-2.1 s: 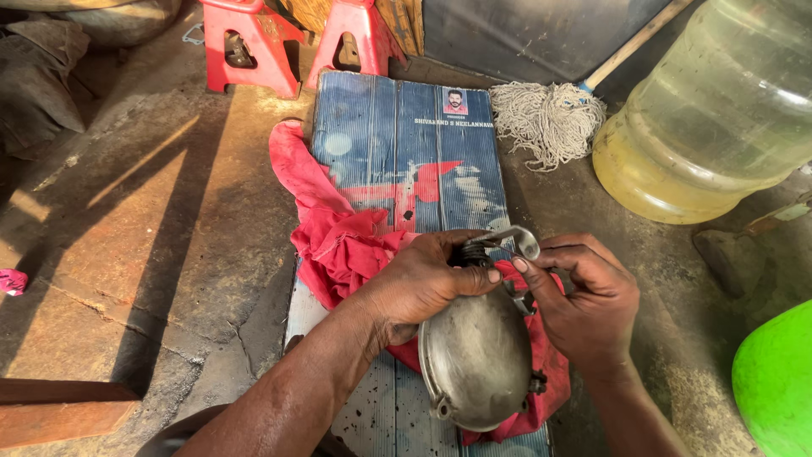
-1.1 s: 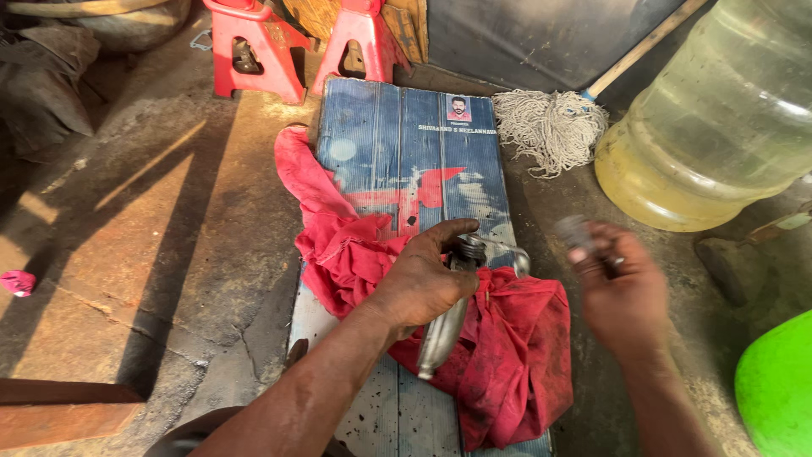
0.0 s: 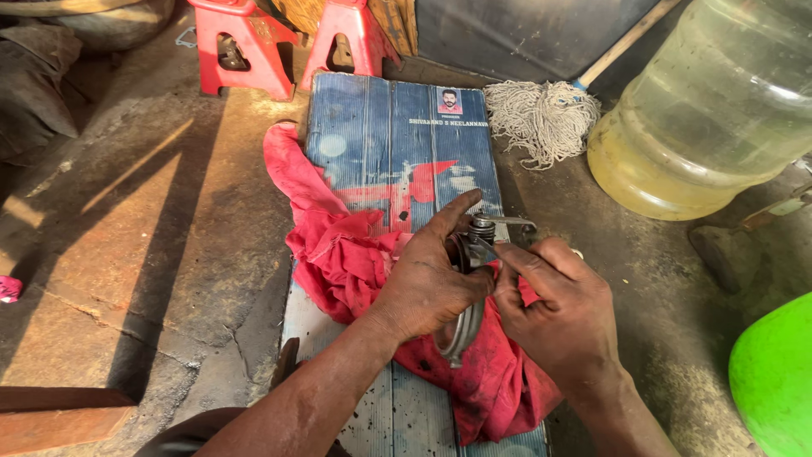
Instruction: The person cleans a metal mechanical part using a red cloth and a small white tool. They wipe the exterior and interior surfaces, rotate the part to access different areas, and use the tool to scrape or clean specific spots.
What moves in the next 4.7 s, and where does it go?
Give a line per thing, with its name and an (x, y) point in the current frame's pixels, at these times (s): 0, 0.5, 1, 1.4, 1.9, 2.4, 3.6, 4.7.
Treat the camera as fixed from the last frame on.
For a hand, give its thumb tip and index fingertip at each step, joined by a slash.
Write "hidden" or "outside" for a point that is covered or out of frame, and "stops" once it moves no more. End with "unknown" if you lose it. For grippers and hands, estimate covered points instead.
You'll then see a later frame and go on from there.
round metal clutch cover with spring lever: (464, 298) (466, 300) (440, 289) (465, 287) (478, 324) (476, 323) (481, 335) (467, 321)
small flat scraper blade: (492, 251) (509, 261) (575, 265) (564, 241) (527, 246) (526, 246) hidden (515, 258)
left hand: (495, 278)/(481, 194) (499, 292)/(487, 194) (455, 253)/(450, 180) (446, 233)/(455, 181) (465, 261)/(492, 215) (464, 263)/(499, 223) (476, 268)/(507, 245) (466, 259)/(493, 234)
right hand: (505, 271)/(503, 247) (518, 275)/(510, 254) (549, 263)/(551, 256) (564, 236)/(563, 229) (539, 253)/(537, 242) (535, 251)/(535, 242) (523, 263)/(526, 261) (526, 269)/(524, 262)

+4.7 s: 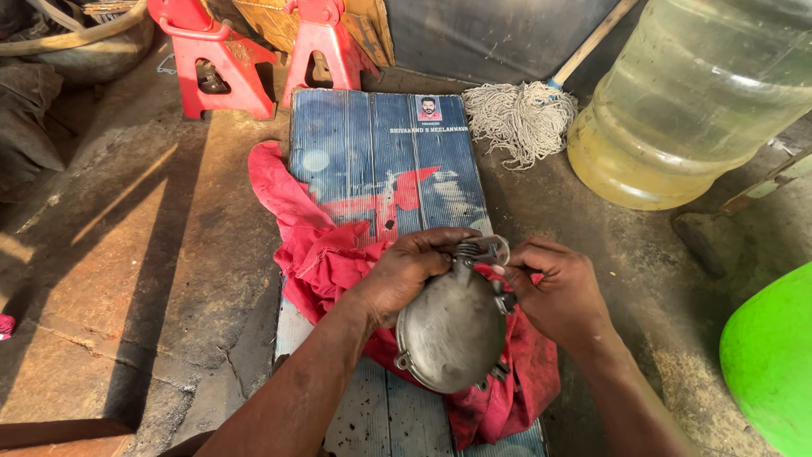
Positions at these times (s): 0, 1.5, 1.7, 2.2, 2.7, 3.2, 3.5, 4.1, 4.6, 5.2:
round metal clutch cover with spring lever: (453, 325) (466, 309) (457, 319) (448, 292) (444, 291) (444, 296) (445, 294) (445, 291) (423, 261) (429, 298)
small flat scraper blade: (495, 259) (526, 243) (509, 249) (513, 256) (511, 273) (495, 273) (475, 294) (435, 337) (401, 373) (401, 373)
left hand: (447, 264)/(473, 237) (457, 280)/(472, 242) (456, 259)/(461, 248) (460, 244)/(462, 229) (465, 270)/(476, 248) (464, 274)/(471, 249) (463, 272)/(474, 251) (460, 265)/(469, 243) (392, 205)/(394, 221) (415, 262)/(425, 259)
right hand: (506, 269)/(503, 262) (528, 250)/(521, 254) (510, 255)/(502, 258) (506, 253)/(505, 237) (514, 270)/(509, 266) (507, 269)/(503, 262) (500, 268)/(500, 258) (512, 270)/(493, 259) (510, 318)/(536, 272) (444, 287)/(450, 270)

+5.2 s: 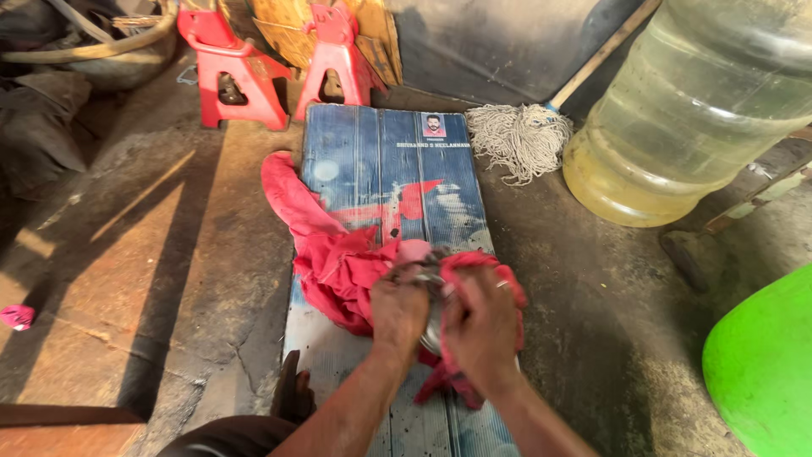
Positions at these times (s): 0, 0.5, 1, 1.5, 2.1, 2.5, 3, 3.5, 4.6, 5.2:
round metal clutch cover with spring lever: (431, 302) (421, 255) (422, 258) (411, 240) (459, 270) (431, 269) (434, 282) (438, 284) (466, 310) (454, 292)
stained red cloth: (381, 279) (373, 279) (375, 277) (401, 304) (407, 299) (432, 305) (412, 300) (414, 305) (400, 282) (393, 284)
left hand: (419, 268)/(428, 265) (381, 247)/(386, 240) (371, 246)/(385, 250) (353, 237)/(366, 228) (405, 246)/(412, 243) (382, 223)/(401, 227) (421, 255)/(431, 246) (444, 266)/(441, 258) (482, 300)/(475, 270) (464, 278)/(457, 230)
right hand: (447, 290)/(453, 275) (436, 295)/(440, 292) (444, 297)/(442, 273) (481, 303)/(481, 303) (521, 264)/(519, 259) (553, 245)/(528, 234) (499, 303)/(488, 288) (475, 284)/(470, 266) (523, 252)/(505, 256) (479, 284)/(463, 278)

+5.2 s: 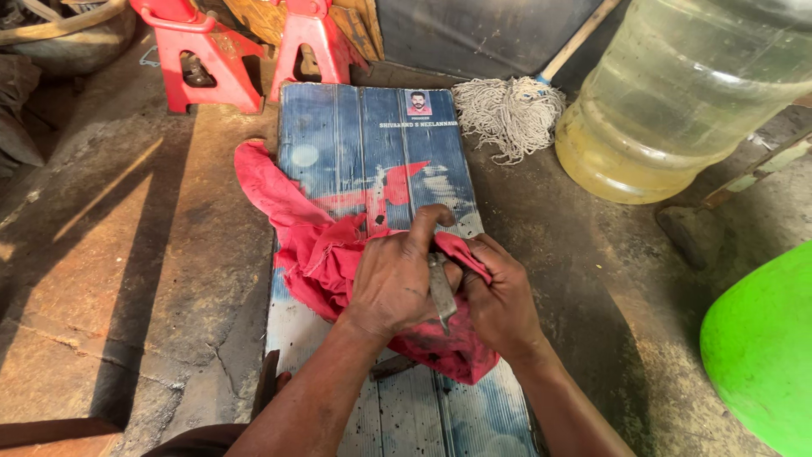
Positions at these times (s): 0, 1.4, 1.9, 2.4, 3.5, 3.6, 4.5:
round metal clutch cover with spring lever: (441, 282) (382, 191) (388, 205) (416, 233) (429, 270) (427, 266) (444, 235)
stained red cloth: (374, 277) (389, 285) (414, 302) (424, 308) (379, 278) (378, 287) (381, 285)
left hand: (452, 267)/(443, 215) (370, 199)/(365, 183) (373, 203)/(369, 180) (401, 224)/(402, 209) (412, 266)/(398, 255) (406, 254)/(407, 238) (426, 242)/(429, 211)
right hand: (468, 271)/(451, 266) (466, 275)/(462, 250) (525, 336)/(549, 331) (543, 319)/(538, 311) (458, 329)/(445, 320) (503, 311)/(486, 292) (450, 319)/(434, 289)

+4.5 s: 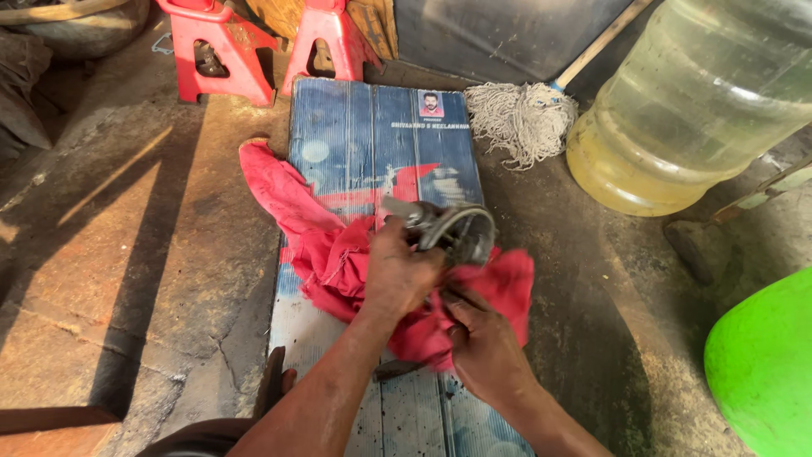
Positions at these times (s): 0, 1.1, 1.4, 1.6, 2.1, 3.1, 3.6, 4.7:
round metal clutch cover with spring lever: (454, 239) (454, 226) (471, 234) (453, 226) (452, 233) (445, 234) (452, 234) (444, 210)
stained red cloth: (387, 286) (384, 287) (378, 274) (385, 292) (390, 295) (394, 289) (397, 288) (407, 288)
left hand: (436, 244)/(440, 214) (433, 241)/(438, 203) (457, 253)/(464, 213) (449, 232)/(441, 200) (426, 243)/(428, 217) (419, 243)/(421, 231) (425, 240)/(429, 225) (417, 220)/(410, 182)
right hand: (455, 323)/(440, 292) (472, 323)/(432, 281) (478, 321)/(471, 262) (460, 324)/(433, 270) (469, 327)/(451, 271) (467, 326)/(443, 274) (469, 321)/(450, 263) (527, 265)/(542, 244)

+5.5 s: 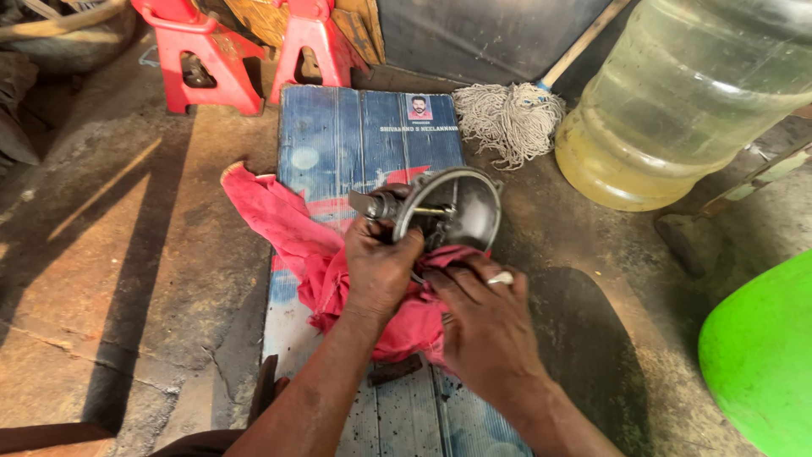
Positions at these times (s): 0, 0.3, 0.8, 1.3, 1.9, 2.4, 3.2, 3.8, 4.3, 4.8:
round metal clutch cover with spring lever: (448, 221) (468, 233) (477, 237) (444, 236) (485, 254) (443, 257) (507, 283) (518, 316) (412, 226) (334, 187)
stained red cloth: (362, 286) (358, 280) (366, 279) (414, 294) (372, 285) (413, 297) (373, 285) (369, 285) (412, 306) (420, 312)
left hand: (421, 226)/(414, 205) (425, 212)/(437, 202) (435, 223)/(447, 211) (385, 201)/(416, 209) (498, 273)/(491, 241) (404, 194)/(435, 212) (523, 353)/(510, 224) (522, 382)/(523, 262) (404, 226)/(381, 171) (294, 174)/(318, 150)
right hand: (454, 312)/(433, 274) (432, 309)/(445, 273) (449, 311)/(457, 257) (514, 256)/(514, 261) (499, 282)/(507, 252) (539, 249)/(532, 232) (509, 269)/(505, 248) (501, 276)/(482, 258) (522, 280)/(508, 282) (548, 275)/(551, 254)

